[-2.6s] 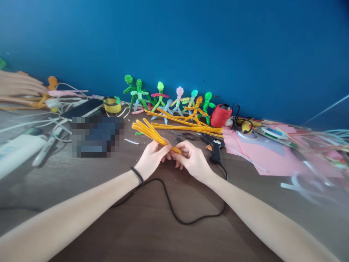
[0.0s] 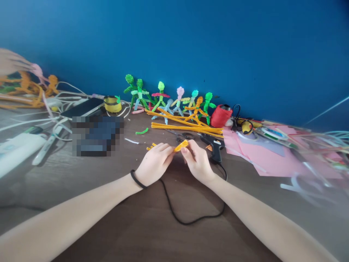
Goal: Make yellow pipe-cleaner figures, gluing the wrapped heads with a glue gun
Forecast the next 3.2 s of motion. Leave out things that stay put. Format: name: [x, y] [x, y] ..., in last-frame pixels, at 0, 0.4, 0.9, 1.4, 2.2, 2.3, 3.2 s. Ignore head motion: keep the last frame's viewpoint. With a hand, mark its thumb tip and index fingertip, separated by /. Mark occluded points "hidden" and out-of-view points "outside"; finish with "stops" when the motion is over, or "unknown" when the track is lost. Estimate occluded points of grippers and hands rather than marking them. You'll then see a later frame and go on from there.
folded yellow pipe-cleaner bundle: [170, 148] [177, 149] [169, 168] [165, 167] [161, 168] [161, 168] [165, 169]
left hand: [173, 153]/[173, 159] [175, 154]/[170, 163] [179, 153]/[181, 159] [177, 154]/[178, 161] stops
right hand: [182, 148]/[183, 153] [179, 150]/[182, 155] [183, 147]/[180, 155] [182, 144]/[178, 145] [180, 149]/[180, 153] [180, 149]/[181, 153] [181, 146]/[175, 148]

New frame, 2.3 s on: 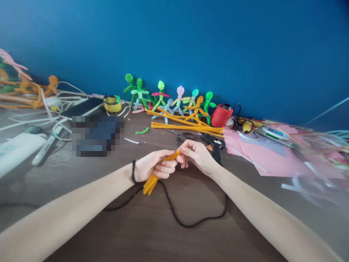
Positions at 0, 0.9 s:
right hand: [180, 149]/[181, 152] [181, 146]/[175, 148]

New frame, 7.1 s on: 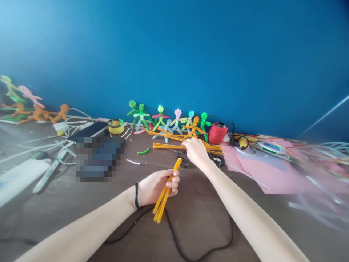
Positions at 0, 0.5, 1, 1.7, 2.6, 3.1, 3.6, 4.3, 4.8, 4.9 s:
single yellow pipe cleaner: hidden hidden hidden [191, 156] [206, 179] [219, 185] [219, 187] stops
left hand: [177, 172]/[175, 175] [178, 172]/[175, 176] [177, 172]/[175, 175] [173, 167]/[172, 171] [174, 167]/[175, 177] [175, 167]/[175, 177] [179, 171]/[178, 181] [183, 176]/[179, 186] stops
right hand: [189, 148]/[182, 148] [189, 143]/[184, 142] [197, 135]/[191, 132] [201, 155]/[196, 162] [184, 175]/[180, 174] [186, 175]/[182, 176] [183, 174]/[184, 183] [182, 176]/[180, 173] [182, 177]/[180, 174] [181, 178]/[178, 172]

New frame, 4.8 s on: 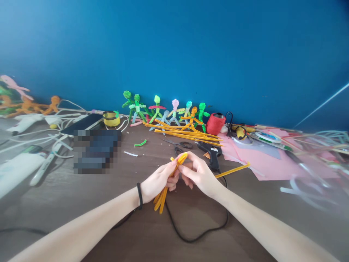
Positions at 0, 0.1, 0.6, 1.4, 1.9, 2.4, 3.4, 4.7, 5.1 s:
folded yellow pipe-cleaner bundle: [169, 180] [169, 180] [167, 182] [167, 181] [166, 180] [166, 181] [161, 188] [156, 190] [156, 187]
left hand: [176, 161]/[174, 177] [176, 160]/[173, 176] [176, 162]/[171, 178] [176, 166]/[172, 175] [177, 166]/[173, 175] [177, 167]/[175, 176] [179, 165]/[174, 172] [179, 163]/[174, 166] [178, 166]/[174, 169]
right hand: [179, 166]/[177, 164] [178, 167]/[175, 162] [178, 168]/[169, 162] [178, 166]/[177, 167] [180, 165]/[181, 167] [180, 165]/[181, 170] [177, 172]/[180, 175] [181, 171]/[176, 170] [184, 172]/[174, 172]

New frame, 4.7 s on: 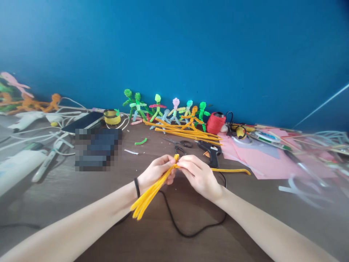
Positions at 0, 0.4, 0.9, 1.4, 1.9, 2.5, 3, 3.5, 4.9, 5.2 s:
folded yellow pipe-cleaner bundle: [156, 187] [157, 184] [173, 189] [178, 180] [180, 164] [178, 143] [175, 149] [172, 187] [179, 181] [180, 179]
single yellow pipe cleaner: [215, 170] [214, 169] [217, 168] [218, 169] [221, 171] [219, 170] [218, 171] [218, 166] [220, 170] [222, 169]
left hand: [179, 161]/[174, 164] [178, 164]/[174, 167] [183, 165]/[180, 164] [184, 170]/[180, 160] [177, 162]/[179, 164] [178, 167]/[172, 164] [175, 158]/[176, 166] [182, 168]/[184, 167] [180, 166]/[181, 166] [178, 167]/[184, 168]
right hand: [181, 169]/[176, 168] [184, 170]/[174, 170] [184, 164]/[182, 168] [184, 160]/[183, 165] [186, 163]/[183, 167] [183, 162]/[183, 165] [184, 162]/[184, 166] [186, 164]/[183, 168] [182, 161]/[185, 170] [185, 165]/[183, 171]

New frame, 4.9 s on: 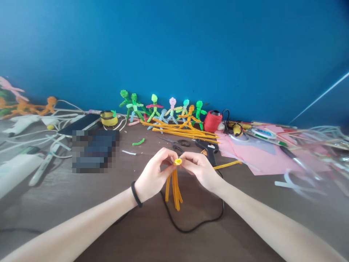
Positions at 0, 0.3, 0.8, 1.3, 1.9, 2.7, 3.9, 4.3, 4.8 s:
folded yellow pipe-cleaner bundle: [175, 180] [176, 177] [179, 158] [181, 151] [168, 150] [170, 181] [178, 178] [182, 167] [176, 157]
single yellow pipe cleaner: [215, 167] [216, 166] [215, 164] [215, 162] [216, 163] [217, 168] [220, 167] [222, 163] [218, 159]
left hand: [177, 165]/[177, 165] [174, 167]/[179, 167] [180, 161]/[173, 158] [180, 163]/[181, 161] [182, 168]/[179, 160] [177, 167]/[178, 168] [179, 166]/[177, 163] [171, 152]/[172, 174] [182, 164]/[181, 162]
right hand: [178, 160]/[181, 169] [180, 164]/[179, 170] [183, 164]/[177, 168] [182, 164]/[178, 167] [182, 163]/[179, 169] [179, 162]/[179, 169] [179, 160]/[182, 169] [187, 157]/[183, 163] [185, 164]/[181, 170]

